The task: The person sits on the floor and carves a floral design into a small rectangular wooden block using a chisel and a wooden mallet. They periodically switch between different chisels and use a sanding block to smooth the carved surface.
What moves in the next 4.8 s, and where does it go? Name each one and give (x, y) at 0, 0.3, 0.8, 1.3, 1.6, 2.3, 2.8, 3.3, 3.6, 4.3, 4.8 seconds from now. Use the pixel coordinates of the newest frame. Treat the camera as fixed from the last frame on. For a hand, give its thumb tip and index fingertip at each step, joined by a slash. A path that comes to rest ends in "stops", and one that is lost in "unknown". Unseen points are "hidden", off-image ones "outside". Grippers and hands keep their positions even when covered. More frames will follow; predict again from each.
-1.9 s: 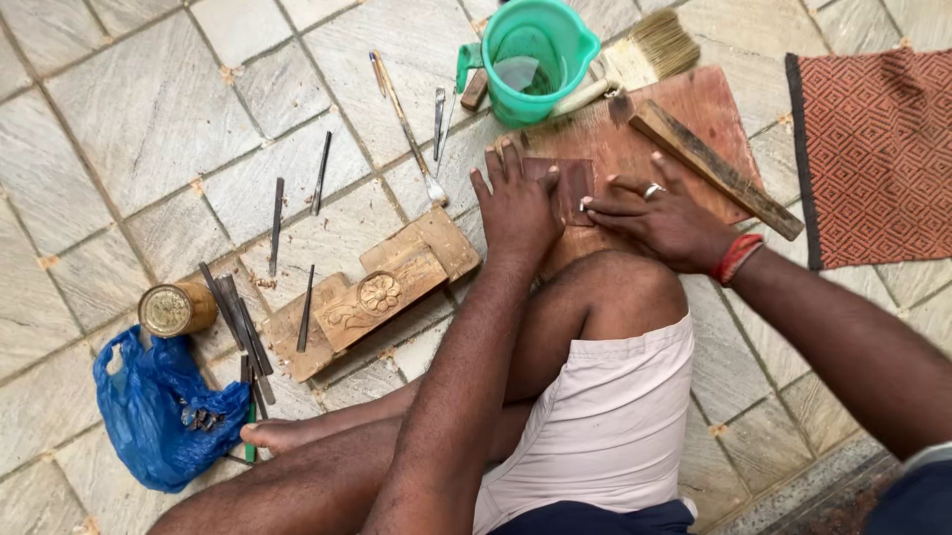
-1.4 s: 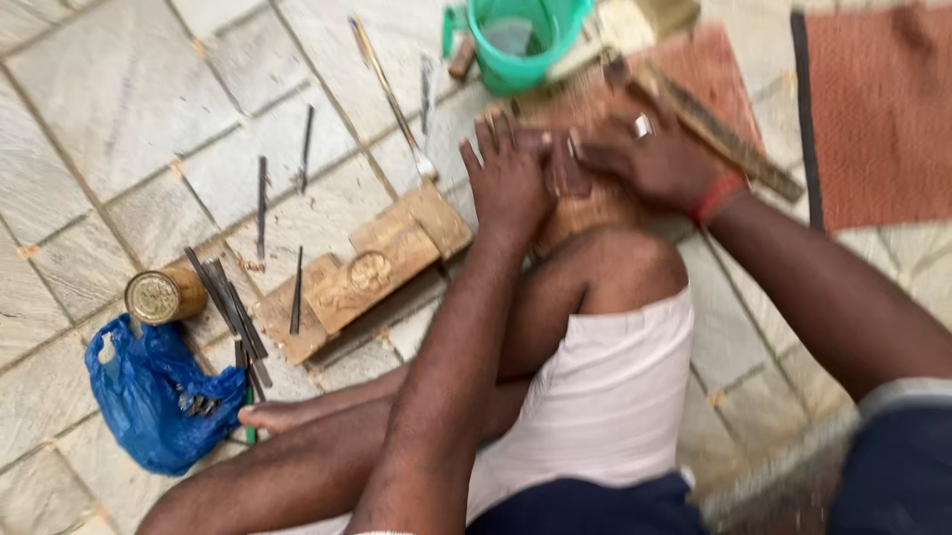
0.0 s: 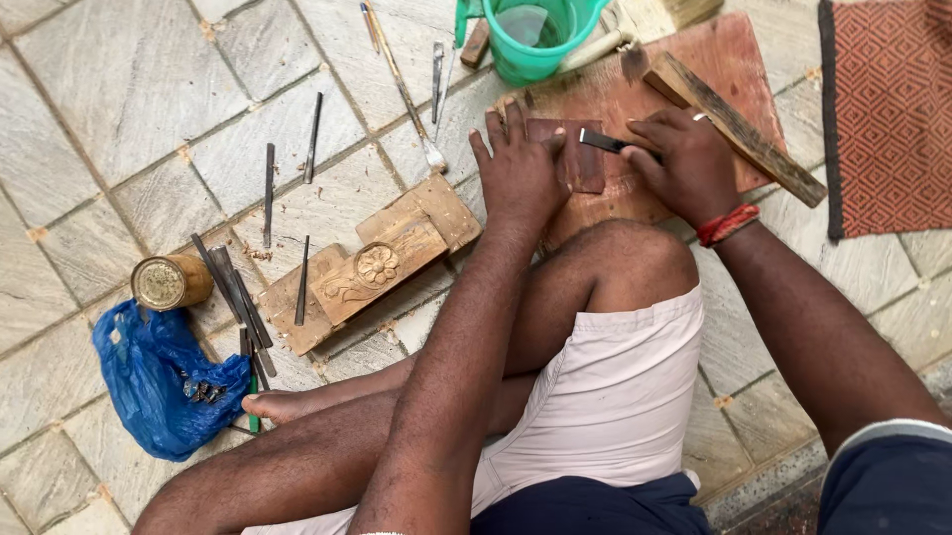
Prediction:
wide flat steel chisel: (604, 141) (600, 147) (595, 163) (594, 165) (598, 187) (607, 127) (598, 149) (598, 188) (600, 178) (619, 179) (613, 160)
left hand: (562, 174)/(552, 148) (568, 166)/(551, 149) (572, 154)/(551, 152) (583, 171)/(554, 141) (572, 163)/(553, 148) (563, 178)/(552, 153) (571, 165)/(538, 128) (565, 176)/(548, 152) (568, 181)/(543, 133) (573, 171)/(549, 141) (574, 172)/(553, 138)
right hand: (628, 159)/(631, 134) (615, 157)/(629, 146) (609, 176)/(614, 164) (604, 164)/(604, 154) (604, 184)/(603, 173) (617, 134)/(606, 122) (620, 180)/(601, 151) (608, 198)/(595, 180) (611, 183)/(593, 161) (608, 198)/(598, 164) (607, 213)/(602, 163)

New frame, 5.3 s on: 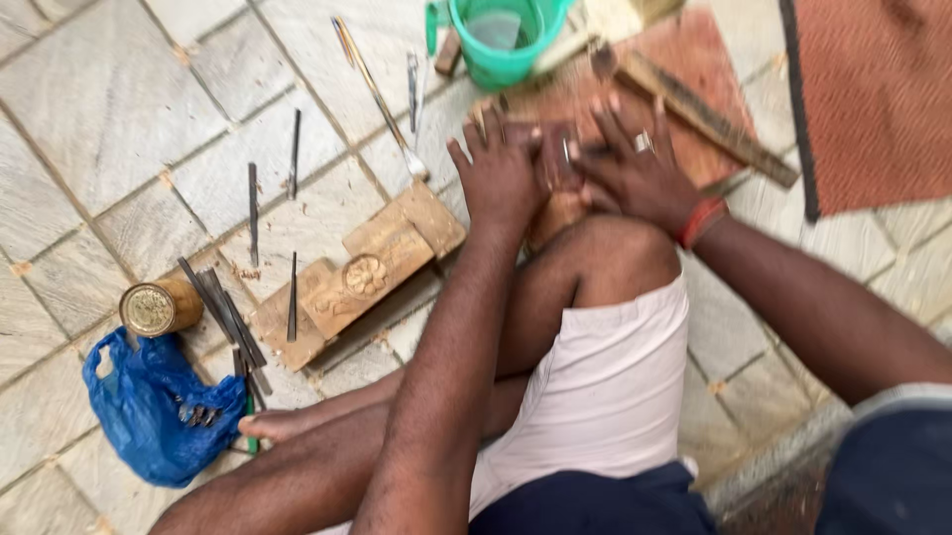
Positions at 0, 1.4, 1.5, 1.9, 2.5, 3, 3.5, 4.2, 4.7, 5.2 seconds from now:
wide flat steel chisel: (588, 150) (594, 134) (591, 137) (573, 141) (569, 121) (539, 41) outside (580, 147) (601, 156) (563, 174)
left hand: (568, 174)/(528, 133) (542, 173)/(530, 150) (546, 166)/(529, 143) (549, 161)/(525, 135) (552, 154)/(531, 135) (552, 182)/(536, 117) (477, 298)/(466, 273) (464, 330)/(463, 308) (550, 188)/(548, 131) (538, 190)/(528, 137)
right hand: (585, 192)/(576, 147) (604, 140)/(594, 112) (598, 139)/(595, 131) (586, 152)/(576, 142) (585, 135)/(575, 133) (547, 5)/(542, 5) outside (590, 157)/(585, 141) (603, 161)/(599, 141) (574, 180)/(577, 170)

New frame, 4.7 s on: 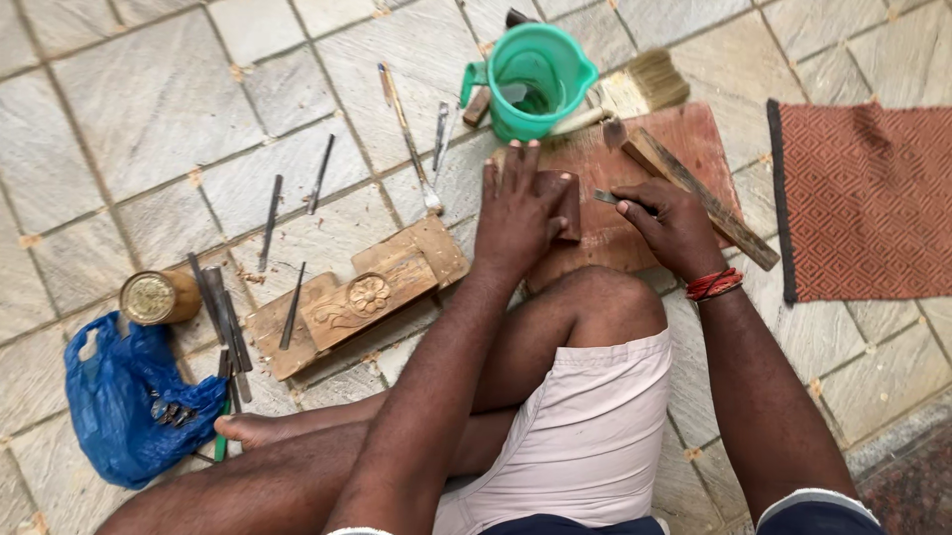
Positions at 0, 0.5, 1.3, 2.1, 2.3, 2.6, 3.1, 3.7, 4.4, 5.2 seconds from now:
wide flat steel chisel: (619, 201) (581, 213) (584, 217) (586, 218) (574, 174) (585, 203) (581, 186) (585, 208) (587, 221) (585, 186)
left hand: (566, 225)/(571, 173) (555, 226)/(550, 177) (557, 220)/(550, 168) (553, 225)/(548, 177) (556, 221)/(551, 170) (561, 228)/(556, 178) stops
right hand: (620, 206)/(617, 187) (591, 220)/(594, 211) (586, 214)/(595, 207) (584, 212)/(596, 206) (589, 204)/(602, 201) (588, 214)/(599, 209) (589, 200)/(596, 196) (583, 207)/(597, 203) (586, 212)/(598, 208) (591, 206)/(601, 206)

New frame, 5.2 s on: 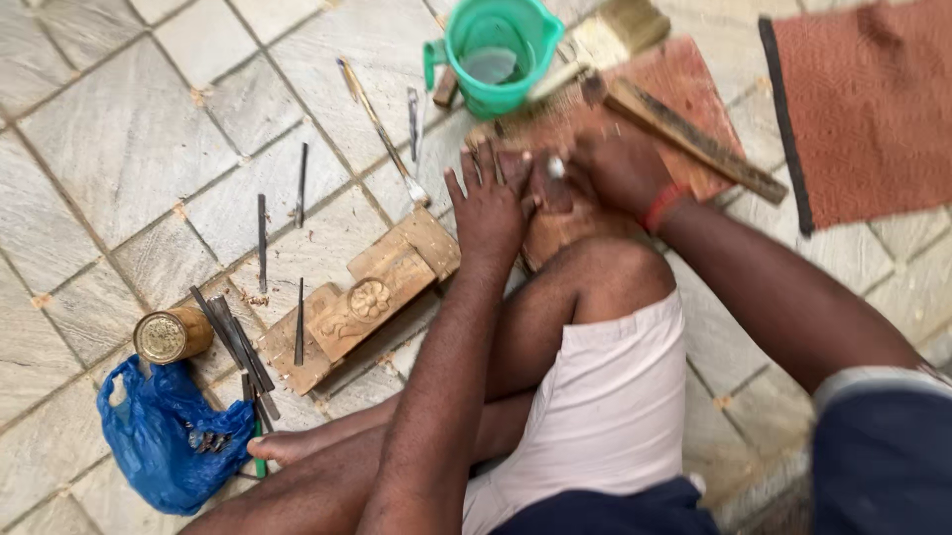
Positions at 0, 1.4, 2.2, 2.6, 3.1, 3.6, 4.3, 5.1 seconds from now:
wide flat steel chisel: (561, 166) (570, 198) (582, 194) (583, 189) (570, 157) (577, 186) (577, 172) (565, 201)
right hand: (570, 185)/(581, 183) (579, 214)/(553, 191) (569, 230)/(547, 188) (571, 227)/(553, 182) (569, 219)/(557, 175) (571, 214)/(553, 177) (589, 181)/(587, 167) (575, 209)/(573, 201)

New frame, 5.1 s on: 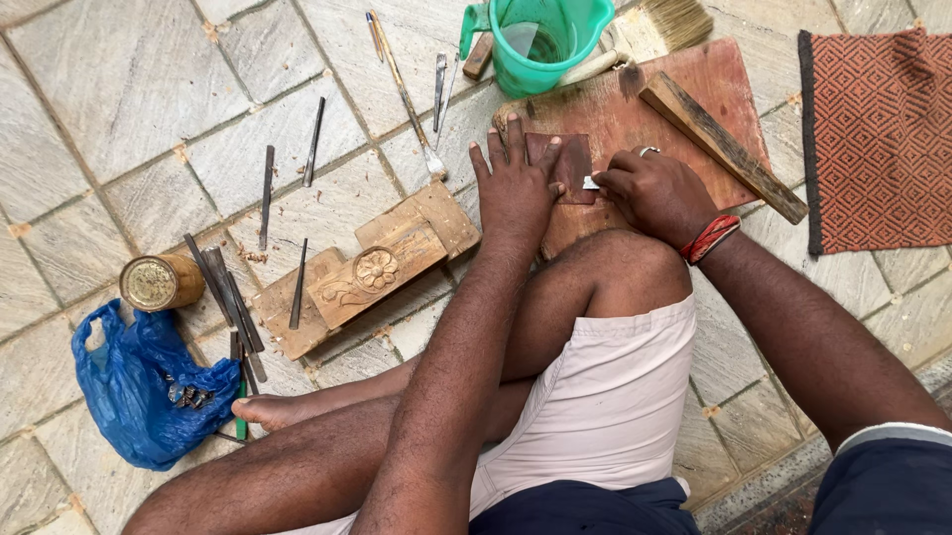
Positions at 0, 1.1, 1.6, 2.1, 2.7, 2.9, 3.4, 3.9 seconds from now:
wide flat steel chisel: (593, 183) (537, 36) (591, 62) (482, 234) (420, 254) (399, 261) (346, 277) (136, 412)
blue plastic bag: (144, 388) (144, 388) (144, 388) (144, 388) (144, 388) (144, 388) (171, 394) (164, 378)
left hand: (562, 191)/(555, 139) (563, 194)/(549, 142) (483, 317)/(476, 290) (459, 312)/(455, 283) outside/(24, 534) outside (157, 419)/(135, 434) (145, 424)/(155, 402)
right hand: (604, 193)/(602, 184) (565, 20)/(561, 29) (625, 32)/(619, 36) (507, 267)/(494, 240) (539, 196)/(539, 182) (529, 204)/(527, 192) (372, 293)/(363, 278) (194, 395)/(137, 400)

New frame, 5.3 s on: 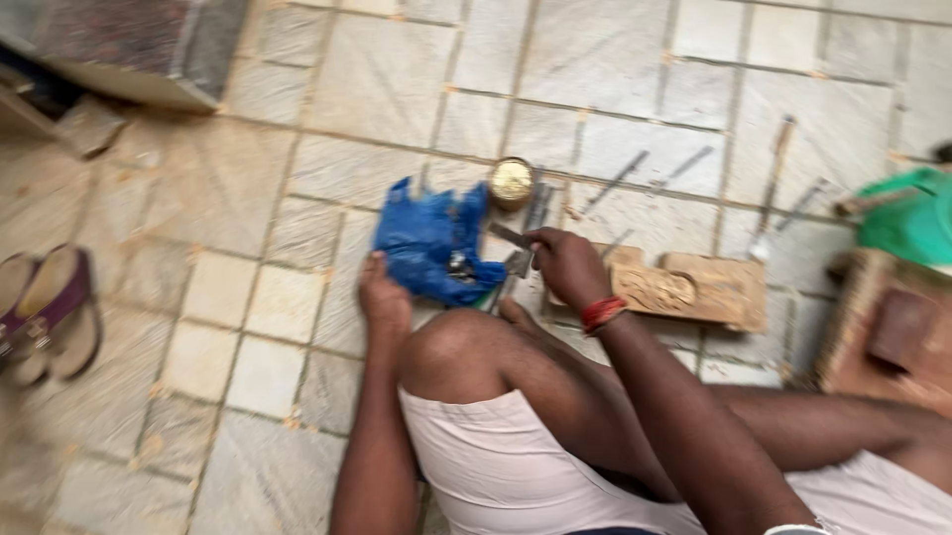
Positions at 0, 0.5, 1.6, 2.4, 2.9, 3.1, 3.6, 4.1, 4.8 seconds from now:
wide flat steel chisel: (512, 236) (798, 294) (770, 284) (780, 284) (814, 264) (813, 275) (813, 284) (689, 209) (542, 160)
wooden block with carved flower: (672, 290) (672, 290) (672, 290) (706, 304) (719, 304) (712, 302) (718, 290) (687, 282) (687, 282)
long thin paintbrush: (775, 186) (775, 186) (775, 186) (775, 186) (775, 186) (775, 186) (775, 186) (775, 186) (666, 106)
slim silver carving chisels: (800, 205) (800, 205) (800, 205) (800, 205) (800, 205) (800, 205) (800, 205) (805, 202) (640, 169)
left hand: (379, 253)/(388, 259) (459, 245)/(459, 220) (609, 261)/(579, 238) (623, 288)/(605, 275) (683, 358)/(702, 264) (684, 344)/(699, 274) (733, 337)/(735, 243) (674, 245)/(661, 241) (581, 186)/(582, 176)
right hand: (536, 245)/(530, 241) (822, 300)/(813, 289) (776, 319)/(791, 300) (802, 316)/(801, 297) (837, 294)/(835, 287) (846, 294)/(847, 281) (859, 293)/(869, 283) (823, 203)/(839, 204) (636, 181)/(656, 169)

